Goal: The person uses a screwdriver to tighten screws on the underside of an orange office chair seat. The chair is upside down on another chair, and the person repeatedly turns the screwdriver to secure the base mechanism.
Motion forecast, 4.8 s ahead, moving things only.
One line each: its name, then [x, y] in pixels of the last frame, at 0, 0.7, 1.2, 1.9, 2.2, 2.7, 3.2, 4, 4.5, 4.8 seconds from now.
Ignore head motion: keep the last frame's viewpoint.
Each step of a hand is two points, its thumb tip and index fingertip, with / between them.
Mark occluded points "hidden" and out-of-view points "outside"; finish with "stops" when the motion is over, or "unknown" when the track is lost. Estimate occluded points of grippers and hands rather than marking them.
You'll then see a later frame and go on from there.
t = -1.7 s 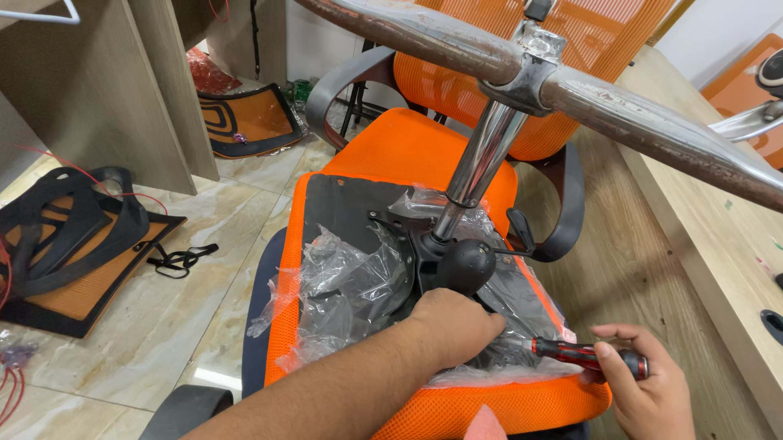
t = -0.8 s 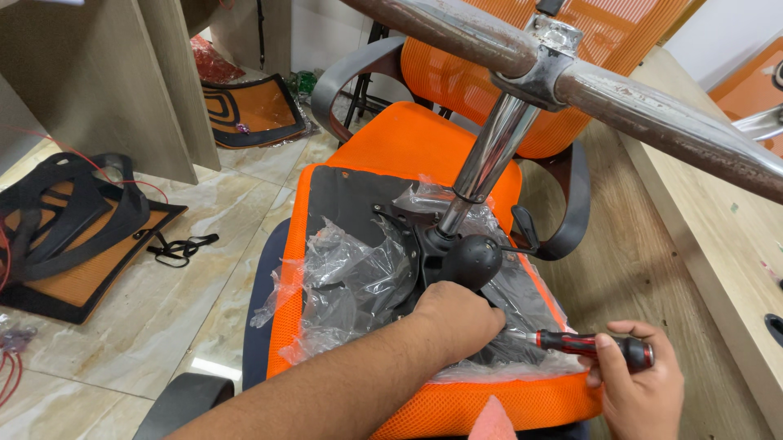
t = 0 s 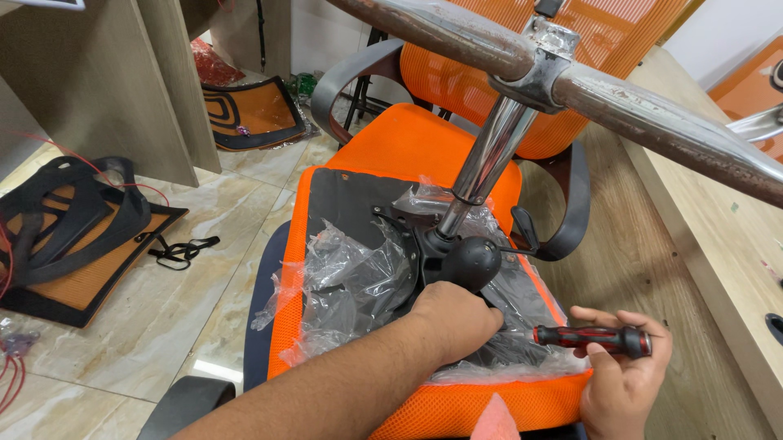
red and black screwdriver: [577, 337] [572, 337] [574, 334] [577, 333] [572, 328] [570, 308] [568, 308] [573, 315] [571, 316] [574, 327]
right hand: [595, 337]/[627, 318] [587, 333]/[628, 318] [590, 329]/[628, 315] [593, 338]/[623, 316] [602, 328]/[621, 303] [604, 269]/[597, 279] [628, 274]/[607, 280] [633, 312]/[609, 281] [637, 307]/[603, 285] [622, 300]/[613, 311]

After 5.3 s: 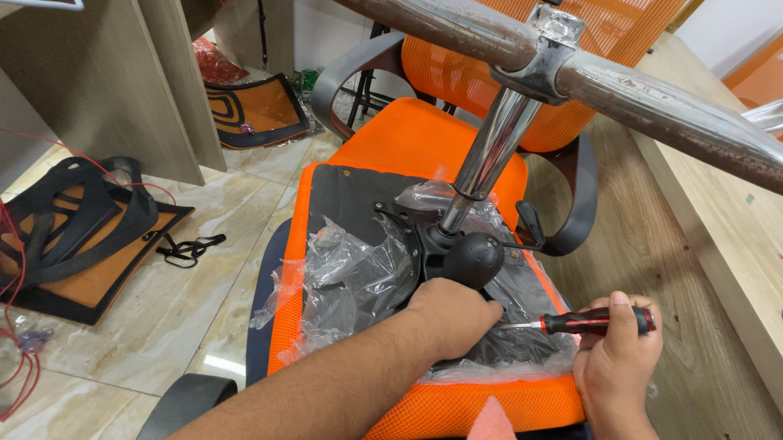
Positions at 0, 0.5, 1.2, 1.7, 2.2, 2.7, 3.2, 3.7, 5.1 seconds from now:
red and black screwdriver: [579, 321] [576, 312] [575, 307] [573, 304] [573, 306] [573, 306] [577, 312] [574, 319] [570, 299]
right hand: [621, 294]/[619, 309] [603, 296]/[605, 286] [602, 287]/[598, 282] [588, 282]/[587, 279] [583, 285]/[584, 281] [573, 288]/[574, 283] [569, 295]/[577, 285] [578, 291]/[573, 294] [570, 316]/[591, 279]

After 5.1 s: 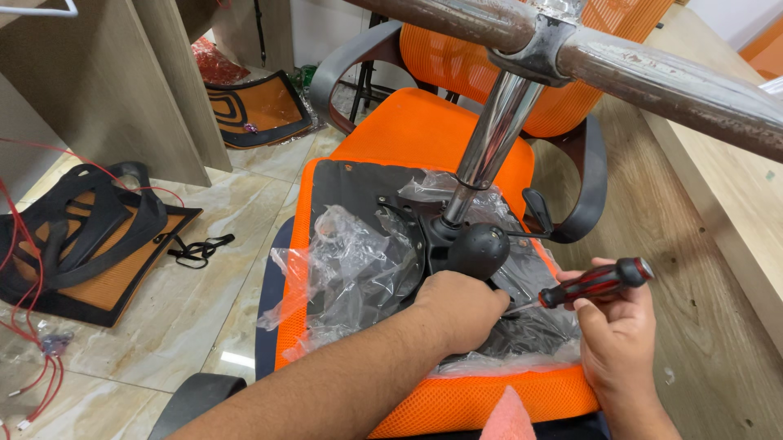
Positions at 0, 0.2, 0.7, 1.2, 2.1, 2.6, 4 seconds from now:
right hand: [581, 305]/[602, 267] [584, 278]/[597, 261] [589, 278]/[592, 262] [590, 280]/[590, 263] [583, 295]/[588, 263] [578, 292]/[590, 263] [589, 293]/[595, 263]

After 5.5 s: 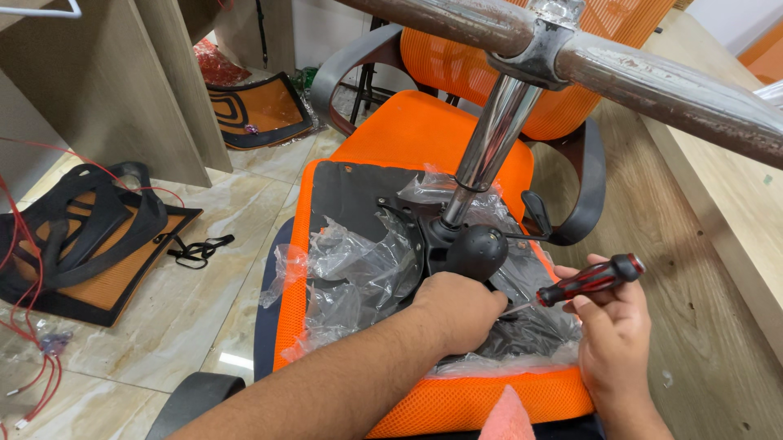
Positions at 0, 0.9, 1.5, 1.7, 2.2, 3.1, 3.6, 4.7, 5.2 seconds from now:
red and black screwdriver: [577, 285] [577, 294] [579, 290] [584, 328] [583, 303] [583, 306] [585, 309] [582, 300] [582, 293]
right hand: [581, 299]/[595, 262] [584, 286]/[592, 264] [574, 300]/[593, 267] [556, 311]/[600, 277] [565, 306]/[594, 271] [567, 306]/[594, 273] [576, 300]/[599, 274] [584, 294]/[602, 263] [574, 305]/[590, 267]

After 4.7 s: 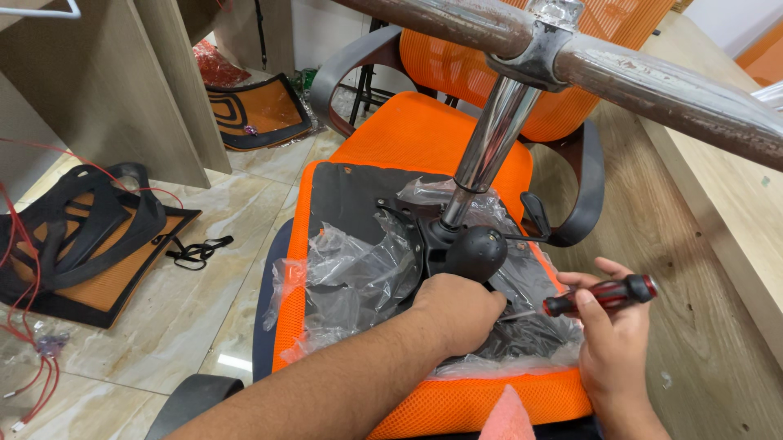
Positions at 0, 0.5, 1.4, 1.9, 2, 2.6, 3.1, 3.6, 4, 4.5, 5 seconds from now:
right hand: [583, 295]/[601, 264] [573, 306]/[588, 268] [573, 297]/[582, 264] [577, 291]/[582, 263] [570, 300]/[578, 268] [575, 288]/[586, 264] [574, 287]/[581, 265] [577, 296]/[586, 268] [574, 292]/[582, 272] [592, 280]/[577, 276] [580, 283]/[579, 270]

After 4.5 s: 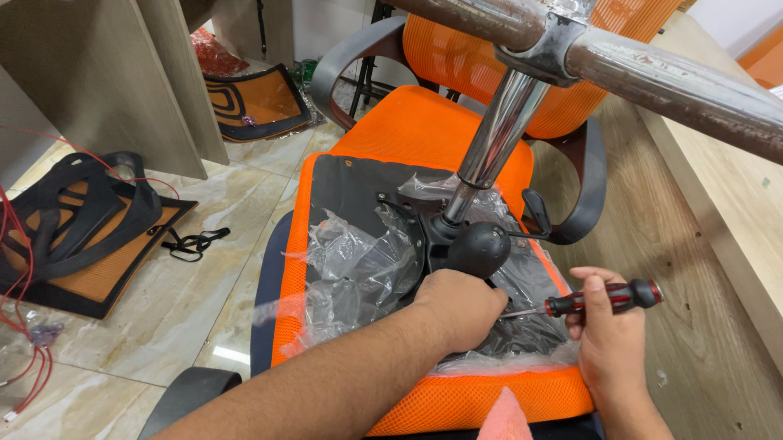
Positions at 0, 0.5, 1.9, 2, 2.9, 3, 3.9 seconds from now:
right hand: [593, 278]/[577, 274] [581, 280]/[579, 268] [584, 297]/[582, 257] [574, 294]/[576, 257] [567, 288]/[576, 271] [569, 282]/[578, 267] [564, 290]/[575, 266]

